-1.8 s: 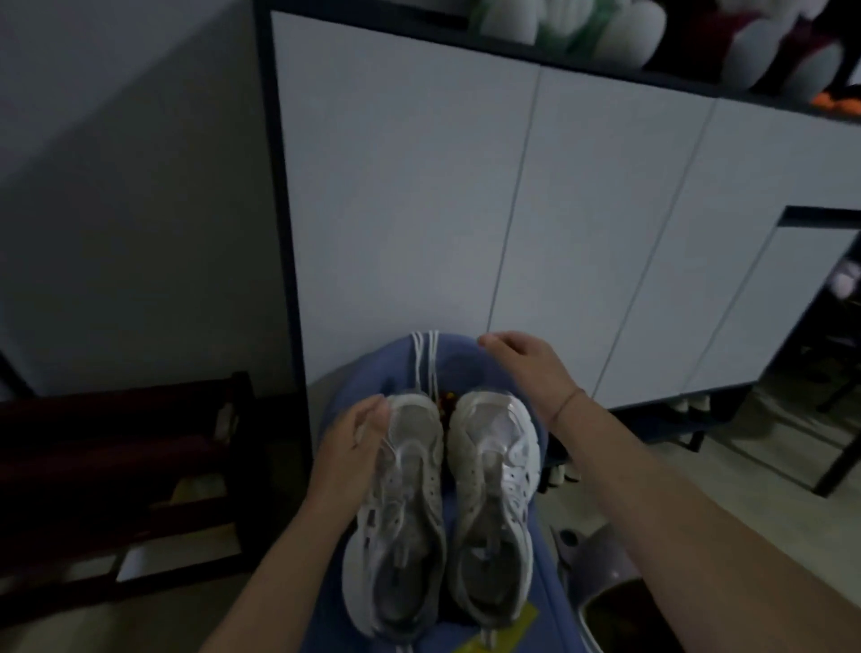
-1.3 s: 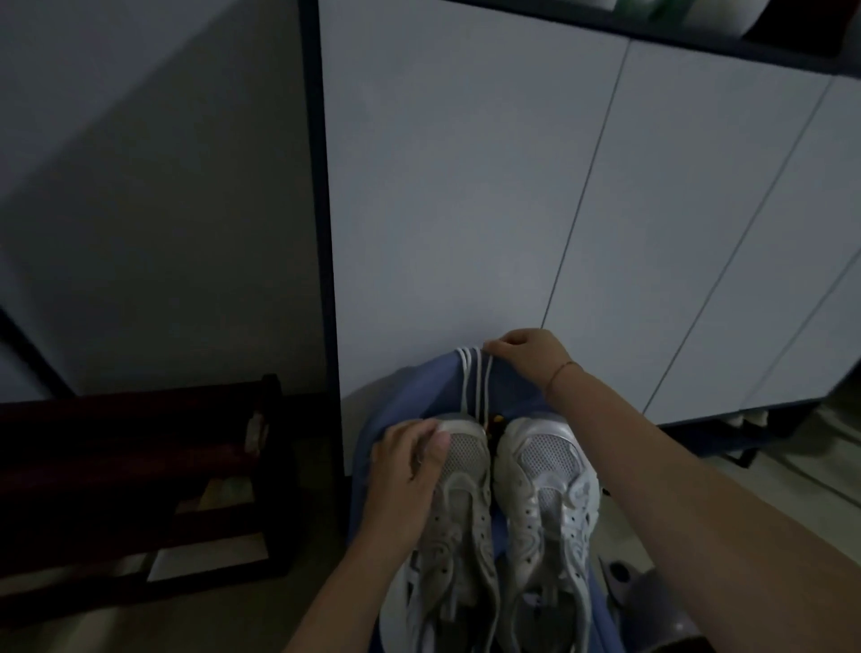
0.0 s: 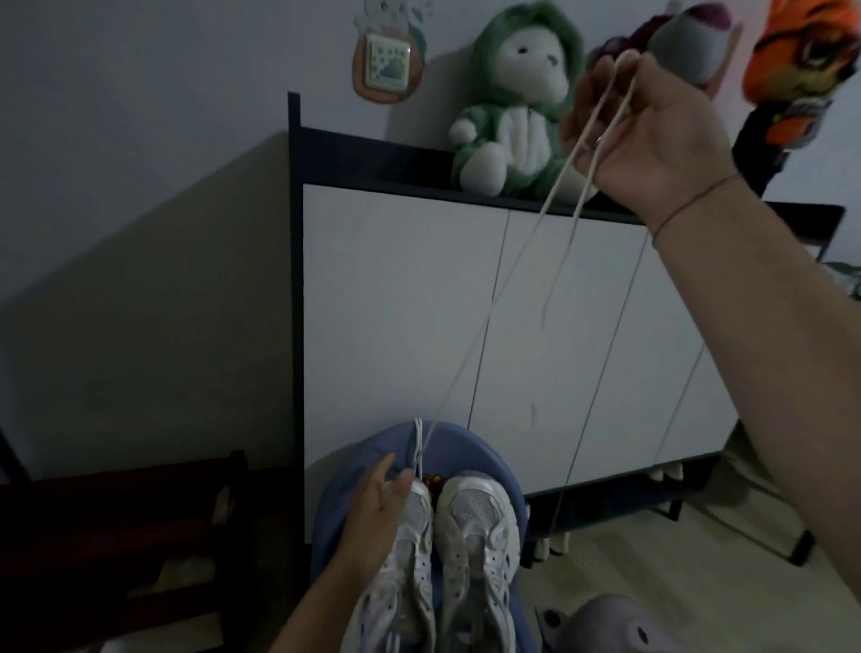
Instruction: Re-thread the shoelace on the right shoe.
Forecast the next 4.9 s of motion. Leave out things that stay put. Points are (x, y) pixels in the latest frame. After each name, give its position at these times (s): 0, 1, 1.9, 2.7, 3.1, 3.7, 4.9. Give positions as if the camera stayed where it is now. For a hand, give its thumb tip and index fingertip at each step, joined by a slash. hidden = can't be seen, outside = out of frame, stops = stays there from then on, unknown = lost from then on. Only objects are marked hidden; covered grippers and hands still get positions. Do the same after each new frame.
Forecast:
white shoelace: (570, 162) (522, 426) outside (467, 616) outside (497, 650) (483, 650)
left hand: (408, 471)/(396, 450) (450, 271)/(473, 293) (449, 559)/(454, 571) (449, 533)/(468, 547) (511, 596)/(519, 632) (453, 578)/(468, 604) (449, 569)/(465, 598)
right hand: (628, 66)/(619, 71) (599, 319)/(601, 330) (522, 522)/(512, 541) outside (494, 546)/(485, 578) (568, 521)/(558, 531) (565, 526)/(550, 534)

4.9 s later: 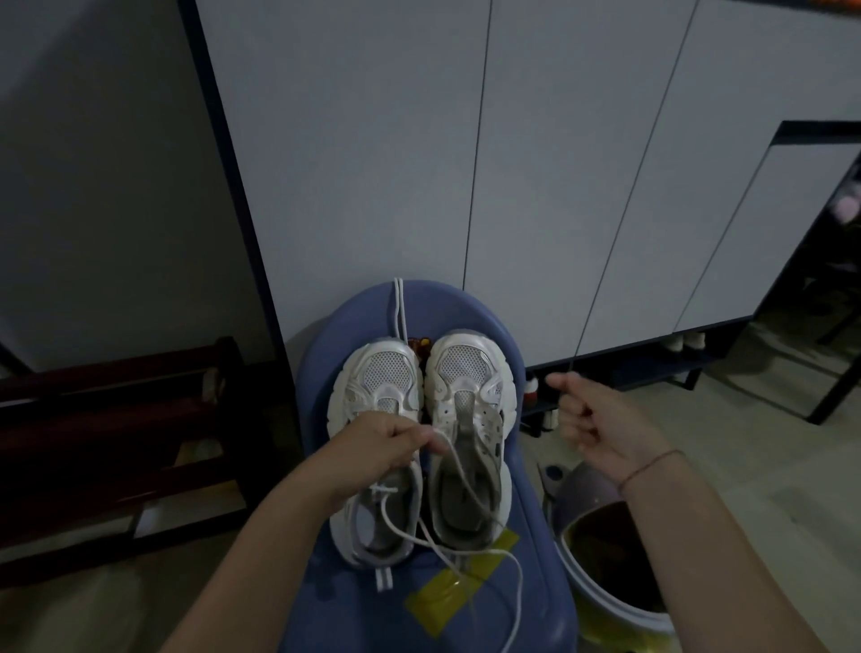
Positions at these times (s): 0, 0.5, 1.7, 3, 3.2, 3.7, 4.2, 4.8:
white shoelace: (468, 493) (434, 541) (479, 493) (478, 511) (479, 514) (487, 480) (476, 498) (477, 495)
left hand: (429, 420)/(448, 446) (474, 443)/(485, 465) (478, 404)/(484, 404) (474, 400)/(488, 399) (479, 404)/(491, 404) (482, 500)/(479, 513) (481, 402)/(507, 423) (474, 427)/(499, 447)
right hand: (564, 375)/(546, 383) (485, 384)/(472, 396) (504, 392)/(497, 398) (472, 403)/(490, 395) (475, 416)/(489, 393) (490, 409)/(495, 394) stops

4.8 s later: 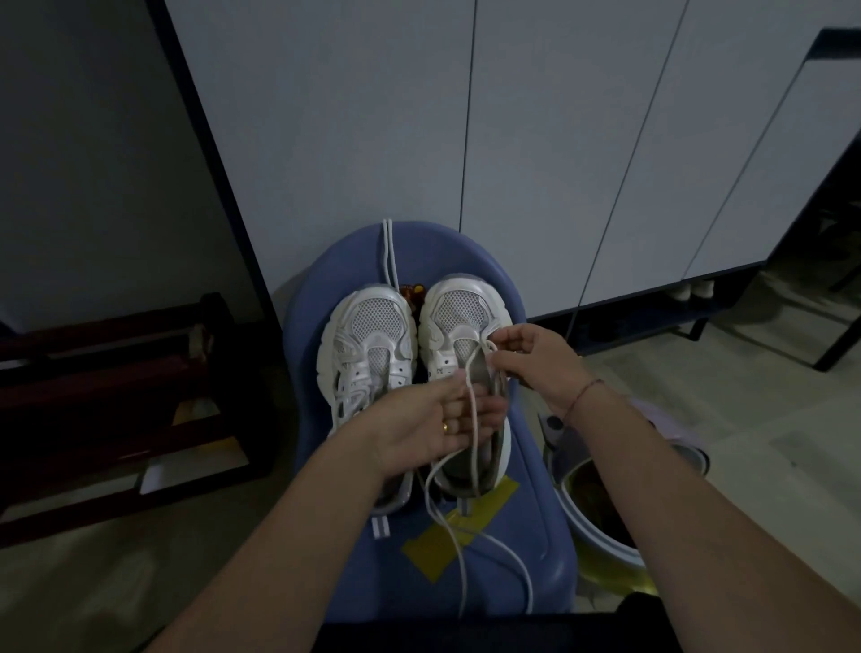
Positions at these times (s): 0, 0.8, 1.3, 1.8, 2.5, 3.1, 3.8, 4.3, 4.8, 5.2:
white shoelace: (475, 444) (494, 459) (468, 456) (485, 453) (503, 457) (499, 457) (514, 422) (461, 346) (451, 424) (468, 348)
left hand: (471, 375)/(498, 395) (497, 385)/(524, 427) (475, 387)/(499, 392) (475, 368)/(500, 371) (509, 449)/(520, 466) (507, 486)/(514, 523) (519, 391)/(538, 418) (403, 348)/(412, 377) (461, 378)/(466, 418) (414, 353)/(426, 386)
right hand: (487, 354)/(492, 340) (487, 355)/(489, 342) (486, 356)/(487, 344) (485, 356)/(487, 343) (485, 353)/(487, 342) (486, 353)/(487, 343) (534, 305)/(529, 303) (571, 288)/(539, 303) (456, 381)/(447, 348) (548, 326)/(548, 345)

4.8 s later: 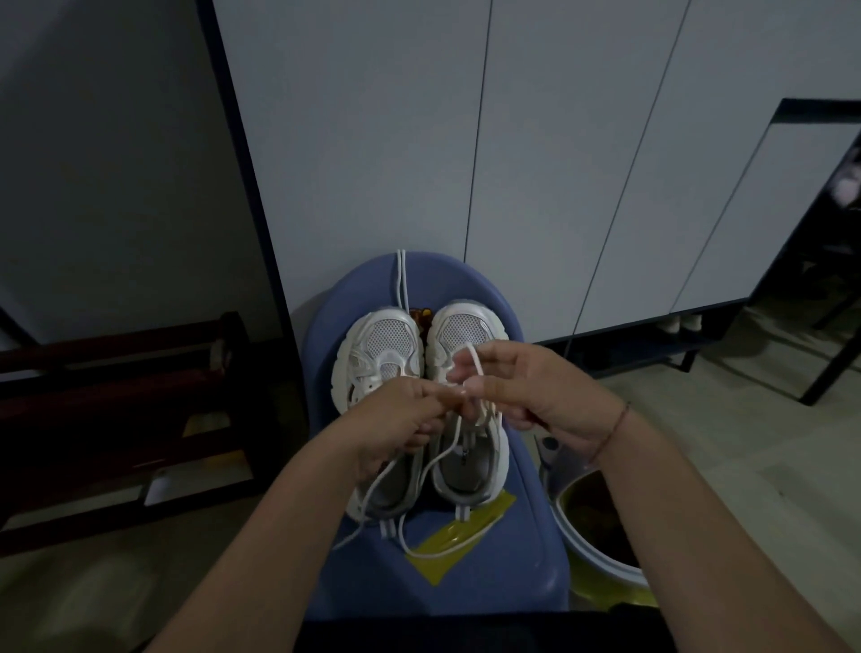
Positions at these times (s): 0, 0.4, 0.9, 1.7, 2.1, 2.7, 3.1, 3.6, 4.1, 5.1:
white shoelace: (457, 428) (473, 363) (469, 373) (441, 342) (438, 343) (446, 351) (447, 353) (444, 359) (447, 363) (453, 413)
left hand: (467, 388)/(471, 422) (425, 365)/(435, 395) (431, 367)/(441, 397) (421, 339)/(427, 345) (430, 354)/(432, 347) (438, 354)/(443, 358) (462, 383)/(444, 360) (437, 371)/(446, 356) stops
right hand: (462, 389)/(454, 362) (543, 346)/(543, 363) (485, 351)/(484, 364) (439, 362)/(434, 387) (449, 380)/(445, 370) (450, 375)/(443, 369) (470, 384)/(445, 368) (450, 369)/(440, 378) (456, 378)/(464, 396) (462, 475)/(467, 477)

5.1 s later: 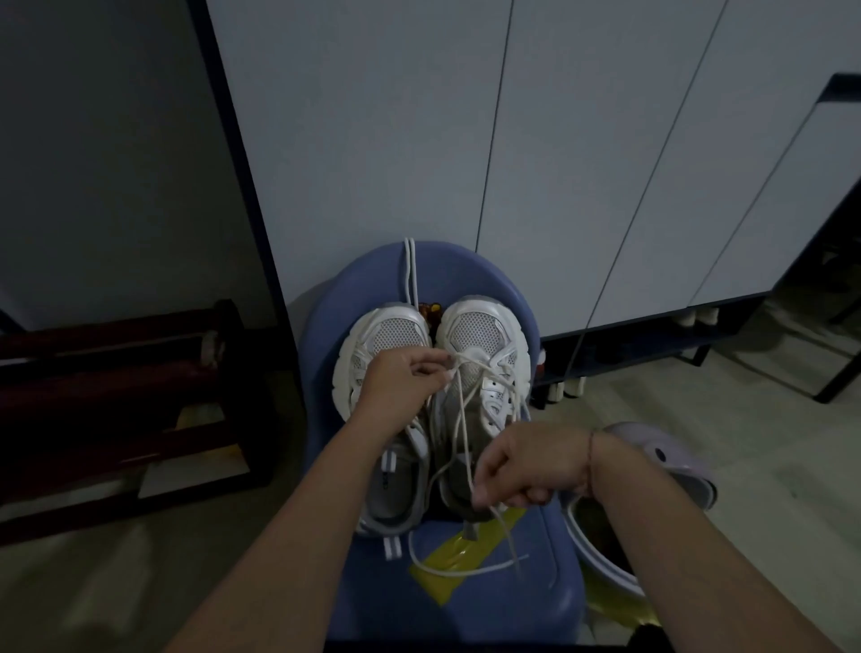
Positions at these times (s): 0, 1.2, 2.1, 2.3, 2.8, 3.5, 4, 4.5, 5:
white shoelace: (464, 424) (453, 393) (473, 436) (487, 448) (480, 430) (458, 440) (458, 453) (460, 447) (453, 454)
left hand: (448, 375)/(454, 355) (448, 375)/(451, 351) (456, 355)/(458, 392) (484, 332)/(492, 398) (470, 353)/(500, 357) (446, 336)/(476, 339) (439, 329)/(472, 335) (429, 324)/(462, 329) (451, 339)/(476, 349)
right hand: (474, 496)/(481, 499) (450, 391)/(439, 405) (475, 394)/(455, 402) (477, 385)/(460, 404) (476, 441)/(463, 466) (445, 477)/(437, 484) (456, 522)/(439, 549) (461, 508)/(444, 531) (464, 446)/(432, 463)

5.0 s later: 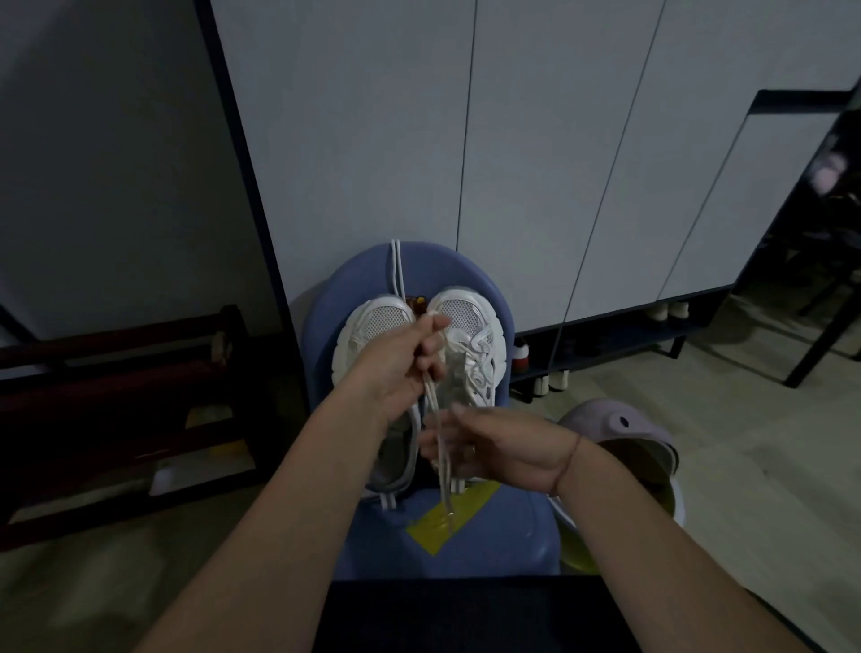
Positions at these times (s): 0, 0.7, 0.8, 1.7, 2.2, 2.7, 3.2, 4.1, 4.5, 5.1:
white shoelace: (436, 411) (454, 422) (454, 410) (448, 431) (461, 416) (451, 402) (456, 387) (452, 348) (476, 342) (460, 359)
left hand: (431, 316)/(451, 322) (444, 310)/(457, 310) (447, 313)/(459, 312) (452, 394)/(462, 402) (419, 322)/(426, 345) (463, 313)/(465, 320) (422, 350)/(439, 359) (297, 326)/(314, 333) (491, 372)/(507, 396) (452, 351)/(459, 380)
right hand: (444, 403)/(419, 422) (454, 384)/(439, 391) (453, 397)/(437, 410) (459, 412)/(444, 419) (453, 378)/(450, 380) (444, 412)/(434, 440) (458, 398)/(444, 410) (565, 336)/(556, 356) (541, 293)/(542, 292) (464, 360)/(464, 382)

